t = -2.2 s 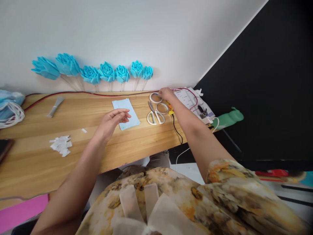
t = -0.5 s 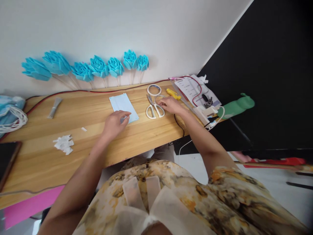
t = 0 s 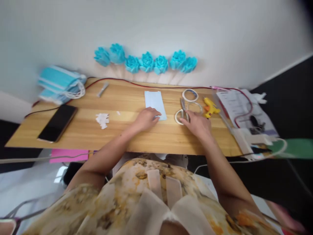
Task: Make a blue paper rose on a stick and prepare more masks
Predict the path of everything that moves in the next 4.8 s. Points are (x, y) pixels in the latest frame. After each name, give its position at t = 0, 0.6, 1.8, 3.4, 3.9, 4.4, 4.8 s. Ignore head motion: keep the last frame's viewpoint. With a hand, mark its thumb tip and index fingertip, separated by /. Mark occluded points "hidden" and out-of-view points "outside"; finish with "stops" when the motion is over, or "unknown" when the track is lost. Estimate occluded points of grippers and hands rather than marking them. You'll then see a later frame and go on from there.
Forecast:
left hand: (156, 117)/(160, 116) (157, 115)/(159, 115) (134, 102)/(137, 97) (70, 124)/(55, 108) (80, 121)/(63, 106) (89, 116)/(76, 106) (114, 96)/(111, 83)
right hand: (181, 117)/(185, 113) (176, 115)/(179, 107) (176, 98)/(175, 103) (174, 100)/(176, 106) (174, 100)/(175, 106) (172, 101)/(175, 107) (171, 102)/(173, 107)

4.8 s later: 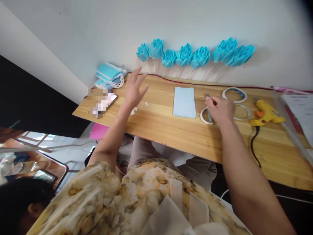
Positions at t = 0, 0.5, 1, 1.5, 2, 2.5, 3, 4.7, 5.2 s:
left hand: (148, 86)/(147, 75) (203, 107)/(207, 100) (195, 110)/(200, 108) (194, 111)/(199, 111) (180, 101)/(188, 101) (183, 108)/(186, 109) (184, 109)/(183, 110) unknown

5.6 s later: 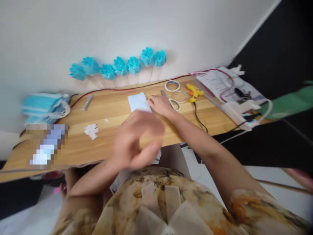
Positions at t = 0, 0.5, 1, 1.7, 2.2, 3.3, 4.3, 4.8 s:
stack of light blue mask sheets: (139, 104) (140, 107) (138, 101) (136, 101) (139, 99) (138, 99) (135, 92) (134, 93)
right hand: (148, 101)/(149, 103) (144, 104)/(147, 104) (146, 96)/(148, 99) (143, 100)/(144, 99) (147, 96)/(150, 99) (144, 97)/(147, 99) (141, 101)/(140, 94) (142, 99)/(142, 100)

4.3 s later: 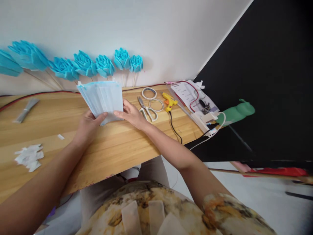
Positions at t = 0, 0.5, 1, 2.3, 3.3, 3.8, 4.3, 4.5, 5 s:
stack of light blue mask sheets: (104, 101) (102, 102) (106, 104) (109, 104) (116, 105) (117, 126) (115, 98) (110, 105) (113, 101)
left hand: (109, 112)/(107, 109) (110, 113)/(108, 111) (112, 114)/(110, 113) (109, 112)/(109, 112) (107, 109)/(108, 110) (115, 118)/(117, 119) (106, 110)/(106, 97) (111, 111)/(110, 105) (108, 111)/(107, 112)
right hand: (112, 112)/(111, 102) (115, 109)/(115, 109) (115, 112)/(116, 114) (115, 111)/(116, 114) (117, 106)/(119, 107) (112, 115)/(107, 107) (127, 95)/(127, 100) (119, 102)/(121, 105) (119, 106)/(119, 105)

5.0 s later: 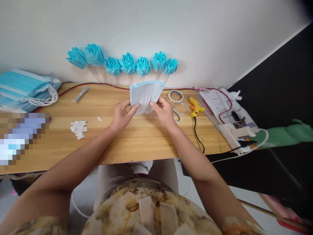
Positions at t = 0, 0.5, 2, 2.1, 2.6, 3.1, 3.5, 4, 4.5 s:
stack of light blue mask sheets: (145, 97) (143, 97) (145, 98) (145, 98) (144, 96) (141, 100) (136, 102) (137, 106) (136, 106)
pile of white paper scraps: (79, 129) (79, 129) (81, 132) (79, 136) (76, 139) stops
left hand: (140, 105)/(137, 106) (141, 107)/(136, 112) (84, 116)/(93, 121) (82, 120)/(91, 124) (73, 114)/(85, 111) unknown
right hand: (150, 102)/(149, 101) (146, 107)/(145, 106) (146, 107)/(147, 106) (146, 107)/(147, 106) (145, 106)/(146, 106) (144, 108)/(144, 108) (142, 103)/(144, 105) (145, 103)/(148, 107) (147, 102)/(148, 105)

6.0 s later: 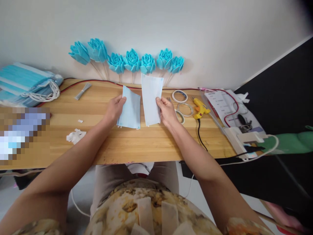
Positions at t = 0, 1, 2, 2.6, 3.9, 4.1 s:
single pale blue mask sheet: (152, 100) (144, 106) (142, 103) (135, 98) (143, 109) (144, 108)
white-handled scissors: (178, 114) (178, 114) (178, 114) (168, 108) (165, 99) (165, 98)
left hand: (128, 94)/(128, 100) (140, 105)/(139, 101) (140, 108)/(138, 105) (142, 104)/(137, 101) unknown
right hand: (155, 96)/(154, 101) (150, 101)/(149, 100) (169, 88)/(167, 92) (169, 108)/(171, 103) (154, 102)/(157, 100) (154, 102)/(156, 104)

